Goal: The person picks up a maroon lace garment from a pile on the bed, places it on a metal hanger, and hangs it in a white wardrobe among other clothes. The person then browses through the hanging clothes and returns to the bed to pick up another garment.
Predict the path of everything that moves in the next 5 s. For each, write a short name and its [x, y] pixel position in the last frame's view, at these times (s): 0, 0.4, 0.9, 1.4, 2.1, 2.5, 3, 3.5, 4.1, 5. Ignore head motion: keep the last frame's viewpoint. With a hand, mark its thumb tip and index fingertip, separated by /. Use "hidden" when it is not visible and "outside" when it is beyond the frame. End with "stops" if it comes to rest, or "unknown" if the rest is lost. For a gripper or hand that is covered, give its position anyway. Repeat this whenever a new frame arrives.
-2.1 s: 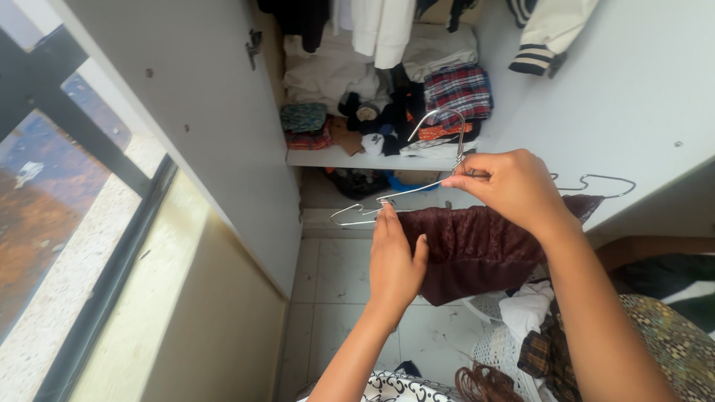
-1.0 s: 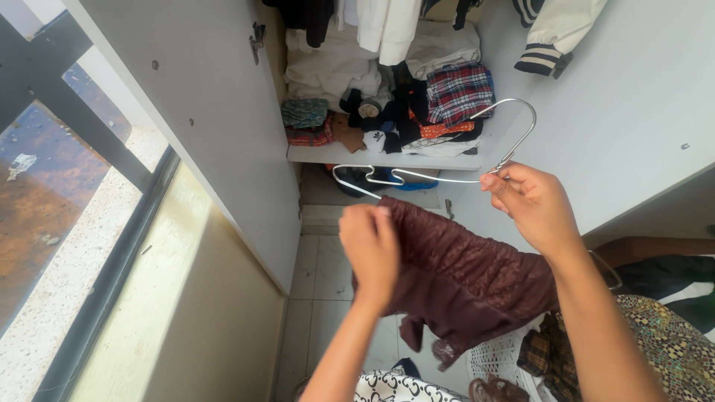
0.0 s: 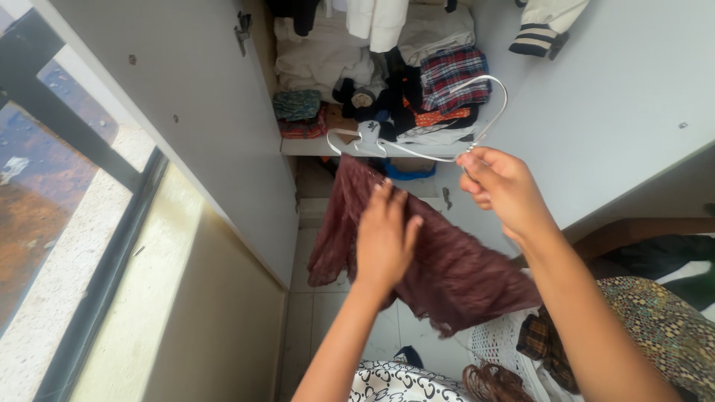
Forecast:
maroon lace garment: [430, 257] [429, 261] [473, 217] [522, 163] [527, 127] [598, 24] outside outside outside outside
metal wire hanger: [467, 156] [472, 165] [512, 108] [605, 29] outside outside outside hidden outside outside
left hand: [413, 216]/[392, 188] [397, 204]/[403, 208] [432, 223]/[426, 200] [509, 183]/[499, 151] [625, 76]/[583, 68] [547, 0]/outside outside outside outside outside
right hand: [469, 159]/[456, 168] [493, 133]/[473, 137] [528, 84]/[493, 98] outside/[557, 33] [599, 7]/outside outside unknown

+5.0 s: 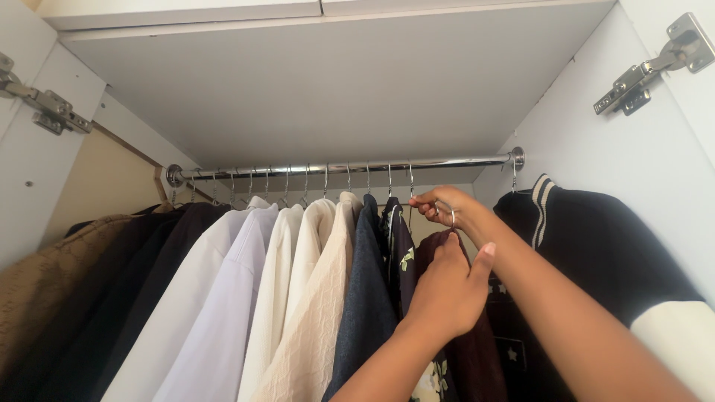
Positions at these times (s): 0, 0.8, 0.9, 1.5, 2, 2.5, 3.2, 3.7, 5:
maroon lace garment: [469, 341] [444, 320] [439, 332] outside outside outside outside outside outside
dark floral garment: [404, 274] outside outside outside [410, 347] stops
left hand: [488, 246]/[447, 237] outside/[415, 380] outside outside outside outside outside outside outside
right hand: [416, 198]/[414, 203] [438, 364]/[472, 318] outside/[474, 392] outside outside outside outside outside outside

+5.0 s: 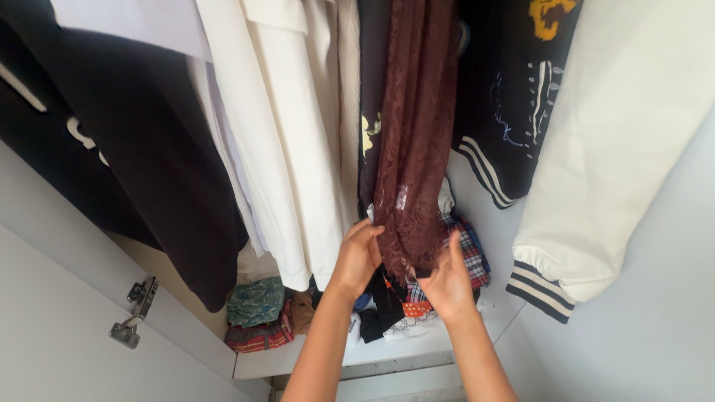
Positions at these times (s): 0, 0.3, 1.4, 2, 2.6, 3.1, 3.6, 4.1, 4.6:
maroon lace garment: [418, 140] [414, 141] outside outside outside outside outside stops
white Prada T-shirt: [302, 140] [302, 140] [302, 140] [302, 140] [302, 140] [302, 140] outside outside outside
off-white T-shirt: [257, 145] [257, 145] [257, 145] [257, 145] [257, 145] [257, 145] outside outside outside
lavender shirt: [140, 25] [140, 25] [140, 25] [140, 25] [140, 25] [140, 25] [140, 25] outside outside
left hand: [379, 224]/[381, 225] [370, 230]/[383, 228] outside outside outside outside outside outside outside
right hand: [453, 236]/[422, 230] [448, 245]/[449, 247] outside outside outside outside unknown

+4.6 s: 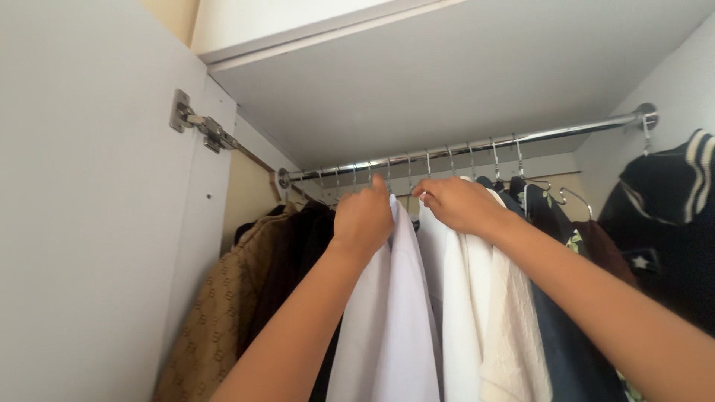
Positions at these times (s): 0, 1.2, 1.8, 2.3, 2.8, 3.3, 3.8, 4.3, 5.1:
cream textured shirt: [512, 318] [512, 318] [512, 318] [512, 318] [512, 318] [512, 318] [512, 318] [512, 318] [557, 314]
white Prada T-shirt: [475, 307] [475, 307] [475, 307] [475, 307] [475, 307] [475, 307] [475, 307] [500, 297] [486, 292]
off-white T-shirt: [445, 301] [465, 289] [461, 292] [471, 296] [472, 297] [467, 296] [461, 294] [453, 298] [450, 306]
lavender shirt: [408, 313] [414, 298] [414, 298] [426, 308] [416, 324] [419, 323] [410, 321] [411, 318] [415, 324]
white collared shirt: [360, 329] [366, 304] [361, 307] [387, 319] [377, 232] stops
left hand: [381, 206]/[376, 190] [367, 220]/[365, 216] [365, 212]/[361, 217] [418, 181]/[394, 196] [405, 222]/[400, 219] [408, 217]/[411, 214] [404, 216]/[406, 213] [409, 182]/[401, 183] [425, 208]/[427, 219]
right hand: [423, 194]/[418, 192] [448, 202]/[437, 193] [453, 206]/[440, 197] [459, 205]/[449, 193] [460, 207]/[449, 196] [464, 208]/[451, 196] [451, 211]/[448, 208] [453, 173]/[452, 172] [492, 201]/[489, 197]

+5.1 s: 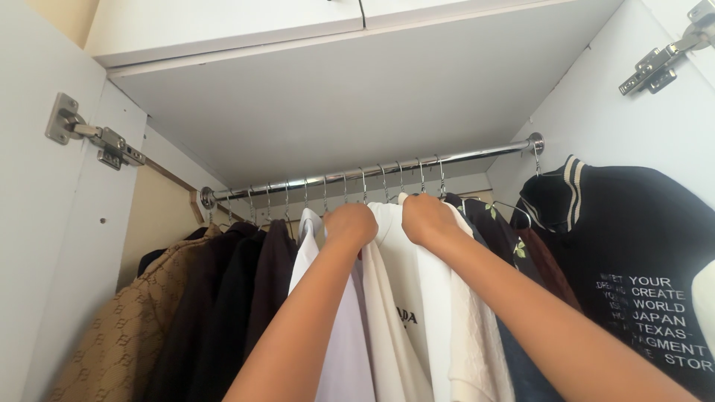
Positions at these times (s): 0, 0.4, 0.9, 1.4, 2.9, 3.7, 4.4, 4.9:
dark floral garment: [508, 248] [508, 248] [508, 248] [508, 248] [508, 248] [508, 248] [508, 248] [546, 324]
navy blue shirt: [520, 363] [520, 363] [520, 363] [519, 338] [516, 317] [512, 317] [508, 318] [502, 324]
cream textured shirt: [471, 324] [476, 325] [468, 327] [467, 321] [467, 320] [467, 321] [458, 324] [454, 320]
white Prada T-shirt: [413, 307] [416, 309] [421, 310] [431, 320] [421, 332] stops
off-white T-shirt: [383, 324] [382, 332] [393, 334] [371, 249] stops
left hand: [358, 226]/[360, 237] [359, 227]/[358, 227] [367, 229]/[365, 228] [422, 208]/[411, 214] [436, 217]/[431, 220] [430, 223]/[425, 220] [426, 221]/[421, 220] [448, 217]/[445, 213]
right hand: [419, 218]/[416, 214] [427, 215]/[424, 212] [412, 204]/[417, 210] [435, 211]/[434, 208] [461, 216]/[448, 213] [458, 217]/[446, 214] [452, 217]/[443, 215] [464, 211]/[469, 206]

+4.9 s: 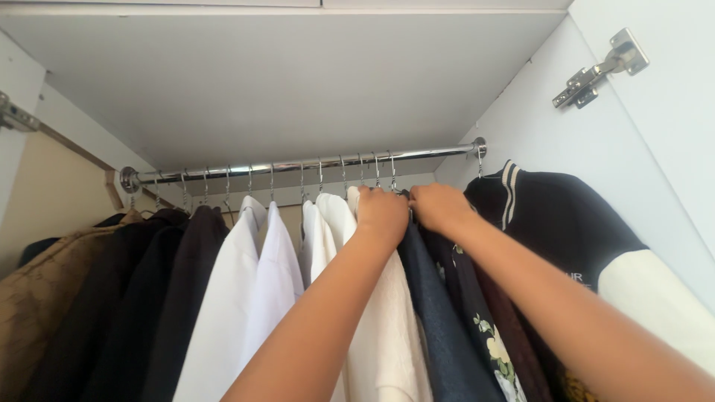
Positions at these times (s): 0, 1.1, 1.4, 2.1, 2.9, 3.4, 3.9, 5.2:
maroon lace garment: [512, 324] [512, 324] [504, 299] [496, 294] [508, 313] [508, 313] [500, 310] [518, 267]
dark floral garment: [480, 318] [479, 306] [468, 299] [468, 299] [473, 305] stops
white Prada T-shirt: [360, 329] [360, 329] [360, 329] [360, 329] [349, 314] [350, 316] [350, 314] outside
off-white T-shirt: [316, 246] [316, 246] [316, 246] [316, 246] [319, 332] [321, 334] [322, 333] [325, 353]
white collared shirt: [221, 307] [221, 307] [221, 307] [221, 307] [221, 307] [221, 307] [221, 307] [209, 393]
left hand: [397, 213]/[394, 209] [395, 213]/[396, 212] [394, 210]/[394, 209] [394, 215]/[393, 214] [343, 201]/[338, 209] [343, 213]/[340, 217] [344, 210]/[341, 212] [226, 244]/[212, 220]
right hand: [412, 208]/[417, 203] [421, 192]/[424, 196] [435, 199]/[431, 195] [439, 203]/[437, 204] [416, 198]/[419, 198] [426, 203]/[429, 201] [442, 205]/[446, 210] [341, 202]/[344, 179]

